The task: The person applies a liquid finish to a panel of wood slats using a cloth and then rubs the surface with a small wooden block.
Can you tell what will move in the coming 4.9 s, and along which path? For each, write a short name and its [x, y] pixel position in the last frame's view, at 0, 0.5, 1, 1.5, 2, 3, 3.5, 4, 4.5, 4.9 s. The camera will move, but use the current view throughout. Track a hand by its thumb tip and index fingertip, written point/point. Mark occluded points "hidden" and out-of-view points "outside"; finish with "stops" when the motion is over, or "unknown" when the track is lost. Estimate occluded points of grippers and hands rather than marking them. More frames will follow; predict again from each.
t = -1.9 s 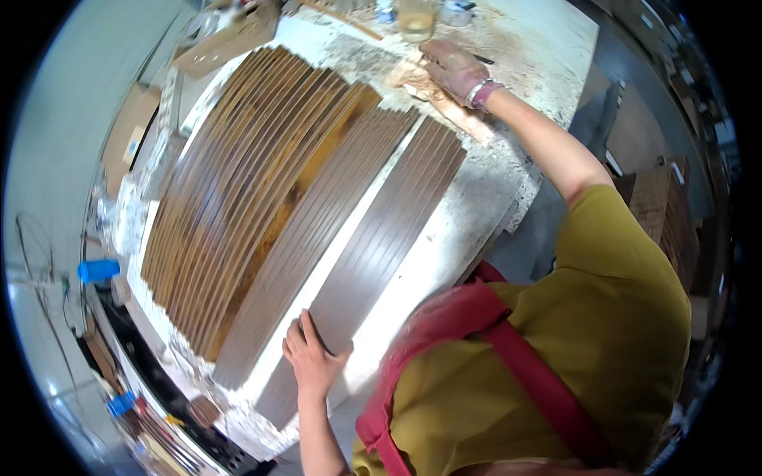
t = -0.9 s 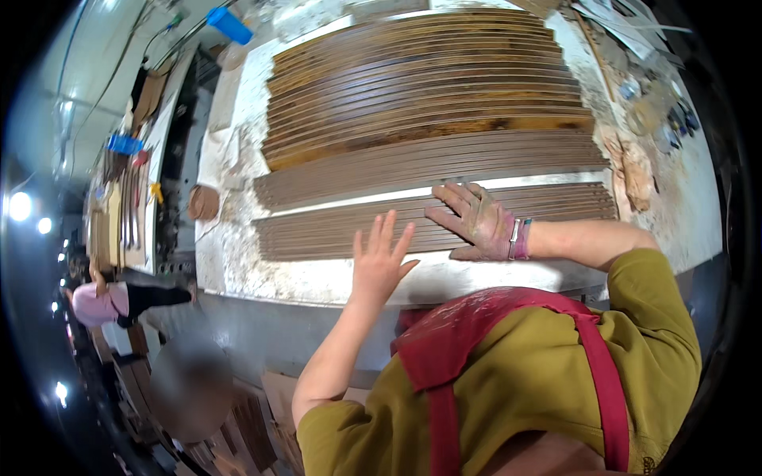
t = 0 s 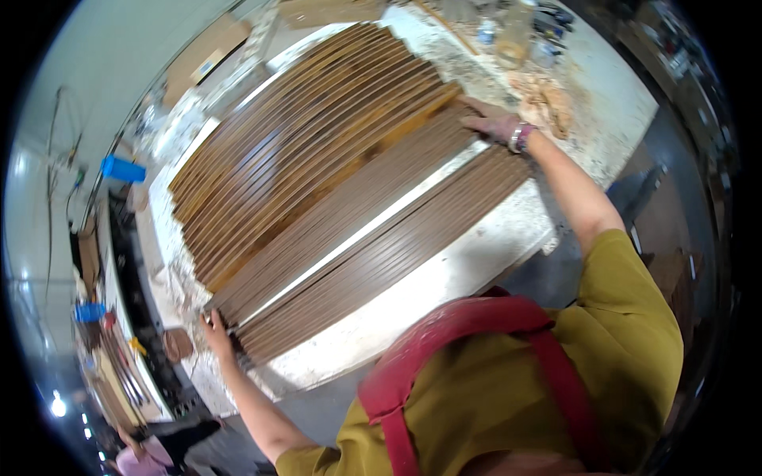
bundle of brown wood slats: [387, 256] [386, 262] [382, 272] [386, 284] [393, 279] [410, 272] stops
bundle of brown wood slats: [343, 208] [361, 228] [366, 224] stops
wide panel of glossy overlapping slats: [298, 149] [298, 149] [298, 149] [298, 149] [298, 149] [298, 149] [298, 149] [304, 133] [291, 142] [295, 138]
left hand: [214, 310]/[202, 312] [225, 317]/[220, 321] [216, 346]/[227, 345] [249, 354]/[248, 353] [241, 358]/[237, 353] [193, 302]/[182, 302] [157, 274]/[166, 273] [175, 210]/[171, 218] [191, 167]/[183, 168] [193, 129]/[179, 122]
right hand: [464, 121]/[462, 99] [494, 123]/[487, 107] [524, 136]/[521, 119] [529, 146]/[523, 145] [529, 170]/[527, 149] [448, 96]/[462, 76] [420, 45]/[439, 43] [384, 31]/[404, 30] [311, 55]/[317, 29] [280, 80]/[287, 61]

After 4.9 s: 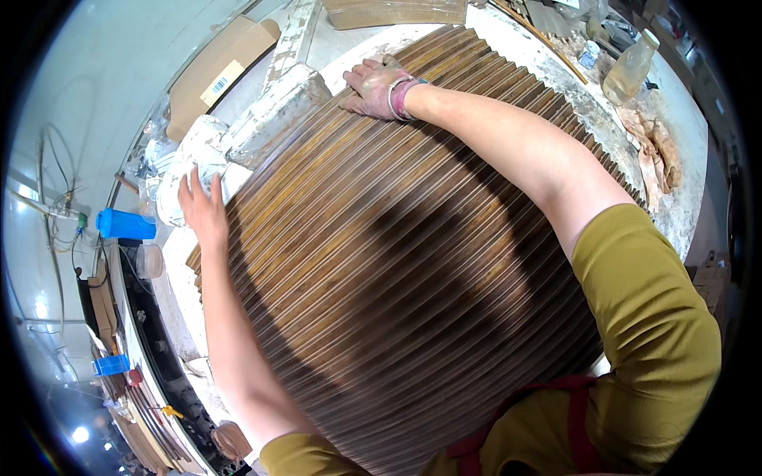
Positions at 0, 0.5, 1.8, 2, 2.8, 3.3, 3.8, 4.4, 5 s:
stained cream cloth: [654, 152] [654, 152] [641, 146] [657, 159] [725, 240] hidden [670, 274] [703, 208] [671, 197]
wide panel of glossy overlapping slats: [375, 190] [388, 198] stops
worn gray-white block: [276, 115] [282, 112] [302, 113] [302, 113] [302, 113] [302, 113] [302, 113] hidden hidden
left hand: [215, 178]/[192, 168] [243, 131]/[224, 128] [458, 410]/[445, 378] [477, 421]/[469, 399] [521, 419]/[529, 399] [654, 333]/[690, 294] [657, 304]/[663, 273] [681, 212]/[671, 199] [673, 153]/[670, 155]
right hand: [343, 102]/[348, 73] [342, 104]/[346, 75] [644, 151]/[647, 135] [660, 136]/[654, 131] unknown

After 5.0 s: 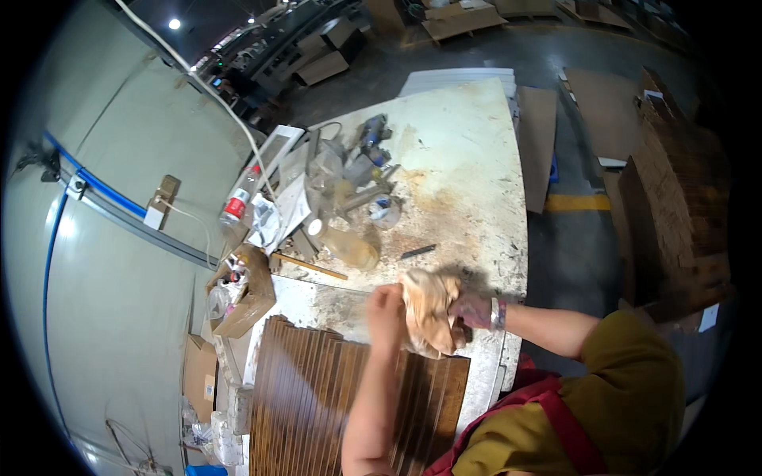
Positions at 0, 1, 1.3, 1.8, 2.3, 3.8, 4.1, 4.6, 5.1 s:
stained cream cloth: [430, 312] [472, 311] [460, 322] [472, 321] [455, 322] [447, 328] [474, 357] [405, 376] [417, 363]
clear plastic bottle of yellowish finish: [345, 245] [351, 311] [404, 347] [404, 347] [419, 340] hidden [357, 263] stops
left hand: [398, 288]/[398, 292] [354, 332]/[329, 295] [403, 362]/[401, 325] [389, 360]/[402, 327] [412, 369]/[406, 324] [403, 325]/[414, 316] [430, 429]/[406, 408] outside outside
right hand: [445, 318]/[441, 312] [493, 281]/[481, 278] [469, 289]/[455, 293] [485, 286]/[465, 288] [464, 289]/[452, 292] [485, 299]/[473, 297] [491, 329]/[450, 315] [392, 407]/[385, 398] [415, 366]/[407, 369]

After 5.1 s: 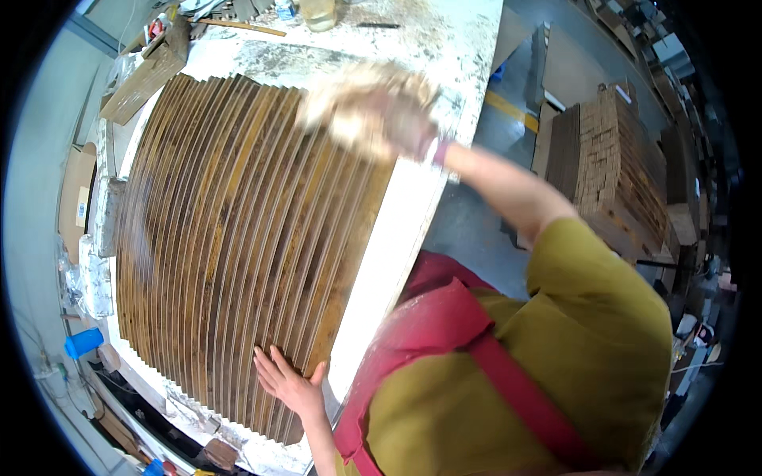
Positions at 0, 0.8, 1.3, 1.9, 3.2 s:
stained cream cloth: [361, 109] [267, 268] [298, 161] [253, 210] [218, 317]
left hand: [328, 359]/[269, 348] [327, 358]/[271, 345] [326, 357]/[271, 343] [317, 383]/[258, 369] [311, 396]/[259, 389]
right hand: [359, 112]/[344, 117] [282, 263]/[256, 232] [297, 190]/[270, 188] [268, 248]/[241, 239] [241, 361]/[228, 351]

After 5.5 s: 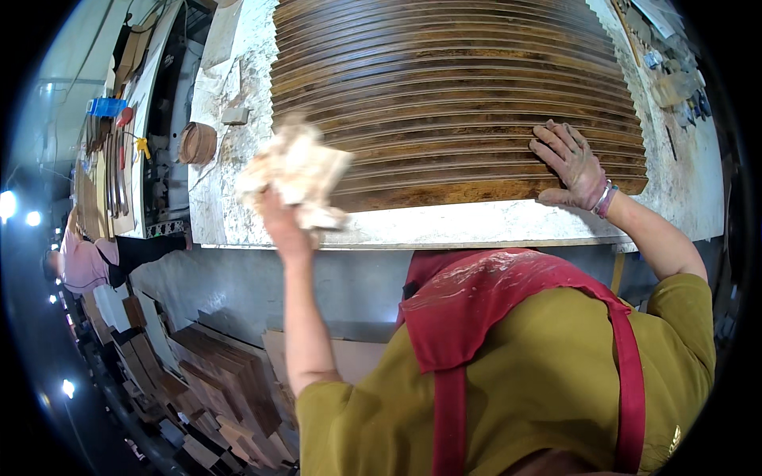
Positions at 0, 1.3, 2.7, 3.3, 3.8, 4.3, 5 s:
stained cream cloth: [295, 173] [433, 88] [302, 43] [298, 13] [287, 14] outside outside
left hand: [299, 200]/[287, 184] [422, 117]/[410, 98] [310, 37]/[300, 37] [306, 10]/[294, 8] [298, 2]/[293, 3] outside outside
right hand: [545, 197]/[536, 142] [532, 196]/[514, 140] [534, 67]/[534, 35] [524, 30]/[527, 8] [526, 32]/[529, 10] [526, 33]/[530, 11] [511, 30]/[517, 8]

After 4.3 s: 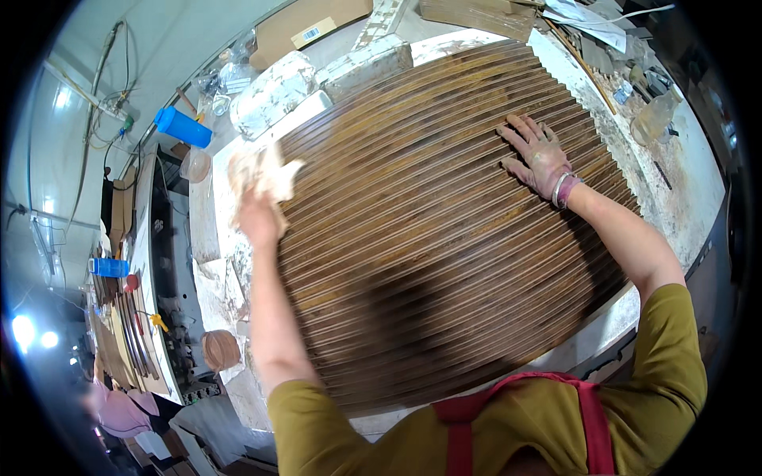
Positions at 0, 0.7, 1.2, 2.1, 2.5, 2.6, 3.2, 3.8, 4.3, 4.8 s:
stained cream cloth: [262, 176] [367, 162] [478, 158] [501, 43] [564, 56] [507, 51] [549, 136] [621, 134] [617, 158] [655, 184]
left hand: [271, 186]/[264, 181] [290, 145]/[273, 141] [353, 122]/[347, 112] [311, 140]/[296, 129] [315, 135]/[300, 123] [315, 137]/[300, 125] [403, 158]/[387, 128] [401, 160]/[387, 134] [467, 257]/[470, 216] [480, 345]/[481, 312]
right hand: [510, 162]/[506, 129] [495, 169]/[494, 132] [494, 120]/[479, 121] [485, 50]/[486, 49] [530, 52]/[526, 51] [511, 74]/[506, 63] [547, 134]/[548, 117] [607, 128]/[607, 131] [616, 175]/[615, 163] [673, 169]/[674, 160]

